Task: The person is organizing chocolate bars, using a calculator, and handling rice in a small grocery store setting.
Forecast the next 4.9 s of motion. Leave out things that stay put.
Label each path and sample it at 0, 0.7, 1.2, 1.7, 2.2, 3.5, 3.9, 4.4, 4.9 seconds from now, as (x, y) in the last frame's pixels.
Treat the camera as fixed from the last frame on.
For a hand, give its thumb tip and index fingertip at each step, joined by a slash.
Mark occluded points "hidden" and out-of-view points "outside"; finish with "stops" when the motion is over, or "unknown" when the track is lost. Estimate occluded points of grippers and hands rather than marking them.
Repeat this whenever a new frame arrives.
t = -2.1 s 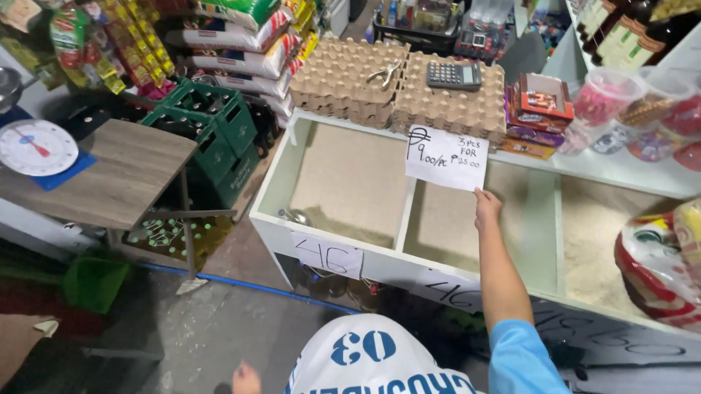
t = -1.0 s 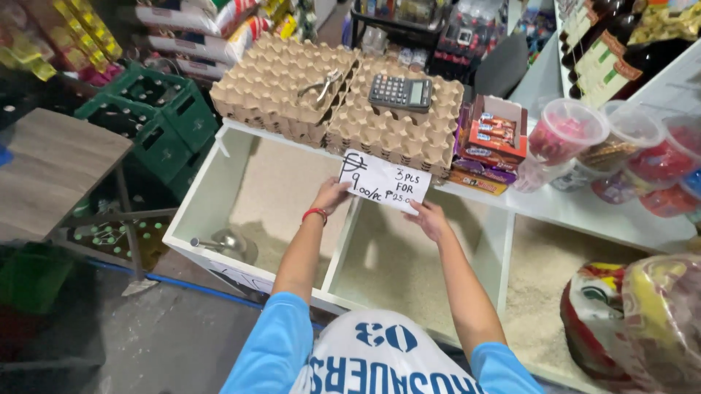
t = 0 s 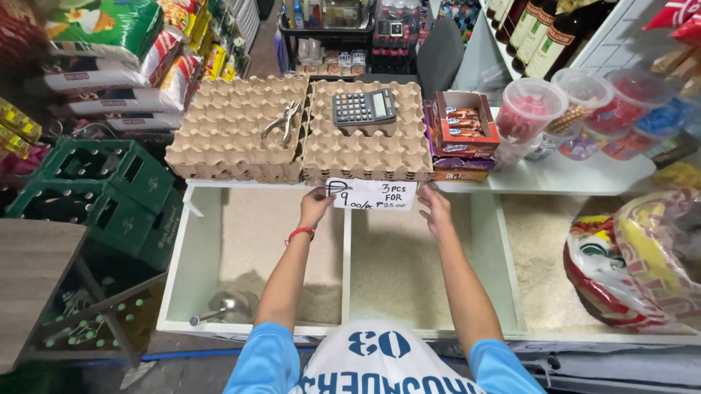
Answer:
black calculator: (364, 107) (364, 107) (364, 107) (364, 107) (364, 107) (369, 107) (384, 138) (380, 141) (377, 142)
left hand: (338, 193)/(331, 188) (331, 194)/(323, 191) (301, 198)/(297, 196) (303, 193)/(301, 198) (256, 301)/(229, 282) (266, 307)/(267, 296) (269, 306)/(269, 295) (275, 306)/(271, 295) (278, 310)/(276, 304)
right hand: (423, 183)/(421, 187) (419, 181)/(426, 182) (425, 192)/(426, 183) (420, 202)/(421, 188) (401, 174)/(414, 156) (387, 106)/(401, 112) (392, 108)/(394, 103) (342, 183)/(354, 148) (370, 186)/(357, 157)

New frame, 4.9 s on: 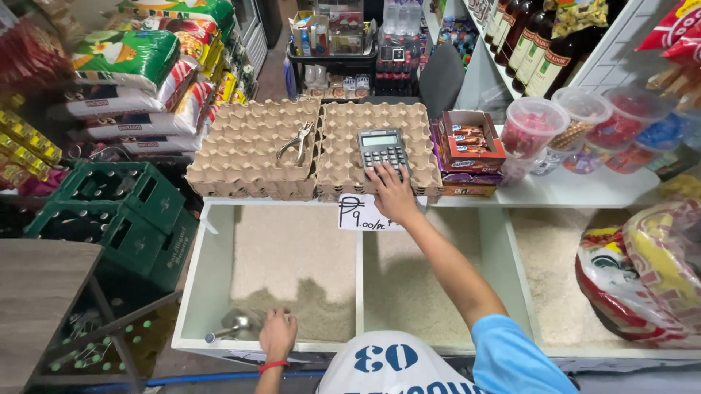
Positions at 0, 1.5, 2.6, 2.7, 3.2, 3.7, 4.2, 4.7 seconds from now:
black calculator: (383, 154) (370, 156) (370, 156) (370, 156) (370, 156) (370, 156) (374, 155) (387, 136)
left hand: (291, 315)/(289, 310) (282, 316)/(282, 320) (281, 316)/(281, 317) (280, 316)/(280, 318) (281, 316)/(280, 318) (283, 314)/(282, 316) (330, 209)/(331, 206) (367, 131)/(364, 128)
right hand: (377, 195)/(365, 168) (406, 148)/(398, 141) (397, 168)/(382, 158) (396, 167)/(382, 160) (378, 169)/(384, 154) (357, 188)/(358, 166) (382, 186)/(398, 145) (409, 136)/(395, 134)

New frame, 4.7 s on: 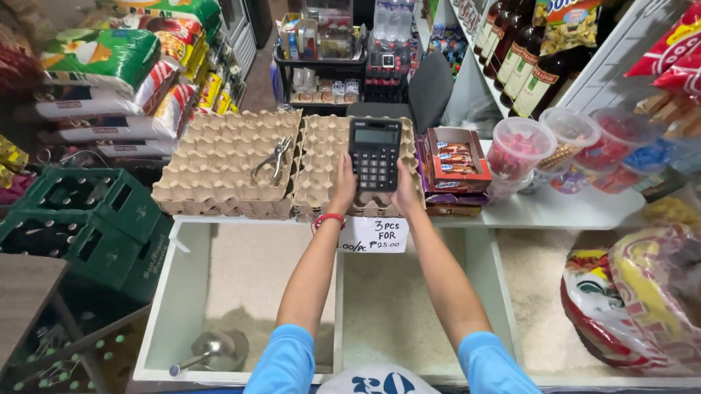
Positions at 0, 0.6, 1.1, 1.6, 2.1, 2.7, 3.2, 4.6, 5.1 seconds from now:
white handwritten price sign: (367, 234) (367, 234) (367, 234) (367, 234) (367, 234) (367, 234) (367, 234) (341, 242) (343, 243)
black calculator: (375, 154) (372, 162) (364, 164) (363, 162) (365, 164) (368, 167) (368, 165) (349, 179) (349, 179)
left hand: (352, 150)/(351, 145) (350, 158)/(358, 155) (336, 155)/(349, 161) (335, 155)/(352, 165) (341, 160)/(352, 167) (344, 162)/(350, 180) (344, 161)/(341, 163) (348, 265)/(340, 268) (341, 267)/(333, 257)
right hand: (397, 155)/(383, 152) (389, 167)/(385, 161) (368, 190)/(374, 163) (367, 179)/(373, 163) (390, 173)/(394, 154) (375, 198)/(382, 153) (365, 274)/(374, 245) (451, 317)/(466, 290) (459, 311)/(464, 299)

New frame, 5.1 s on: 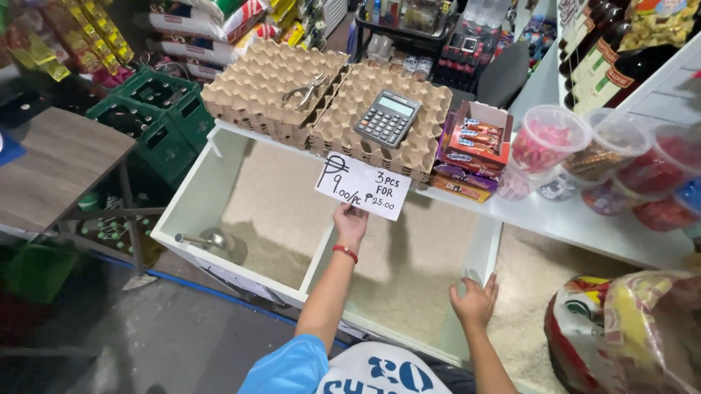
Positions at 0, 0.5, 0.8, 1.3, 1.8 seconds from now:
left hand: (352, 204)/(347, 193) (377, 201)/(373, 198) stops

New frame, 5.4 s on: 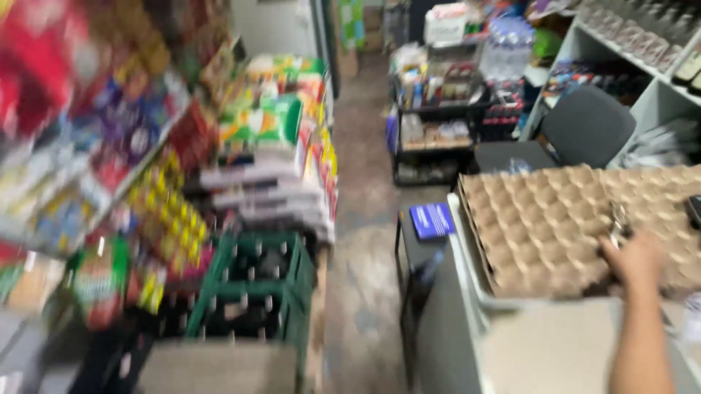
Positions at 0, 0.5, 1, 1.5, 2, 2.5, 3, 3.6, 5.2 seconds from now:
metal plier-style hole punch: (618, 227) (577, 218) (537, 210) (497, 201) (536, 322) (570, 284) (601, 314) (580, 215) (445, 78)
stack of brown cardboard egg trays: (553, 230) (553, 230) (553, 230) (553, 230) (553, 230) (534, 222) (543, 233) (541, 226) (541, 226)

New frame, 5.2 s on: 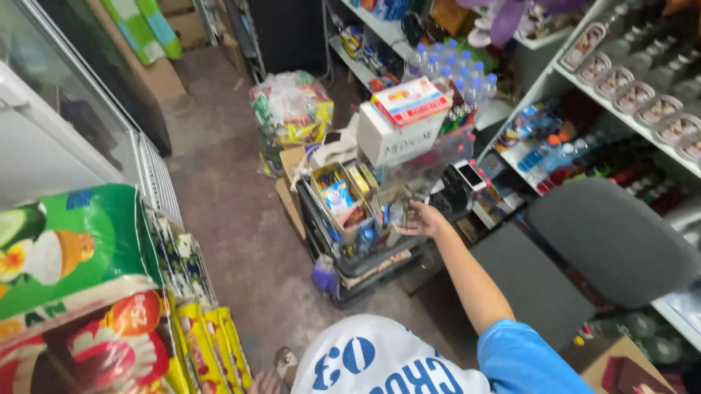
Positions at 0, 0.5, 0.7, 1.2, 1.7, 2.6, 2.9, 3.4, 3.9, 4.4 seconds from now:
metal plier-style hole punch: (411, 213) (387, 198) hidden hidden hidden hidden hidden hidden hidden hidden
right hand: (409, 202)/(405, 205) (389, 181)/(387, 190) (387, 183)/(389, 190) (417, 191)/(410, 194) (443, 194)/(412, 184) outside outside outside outside outside

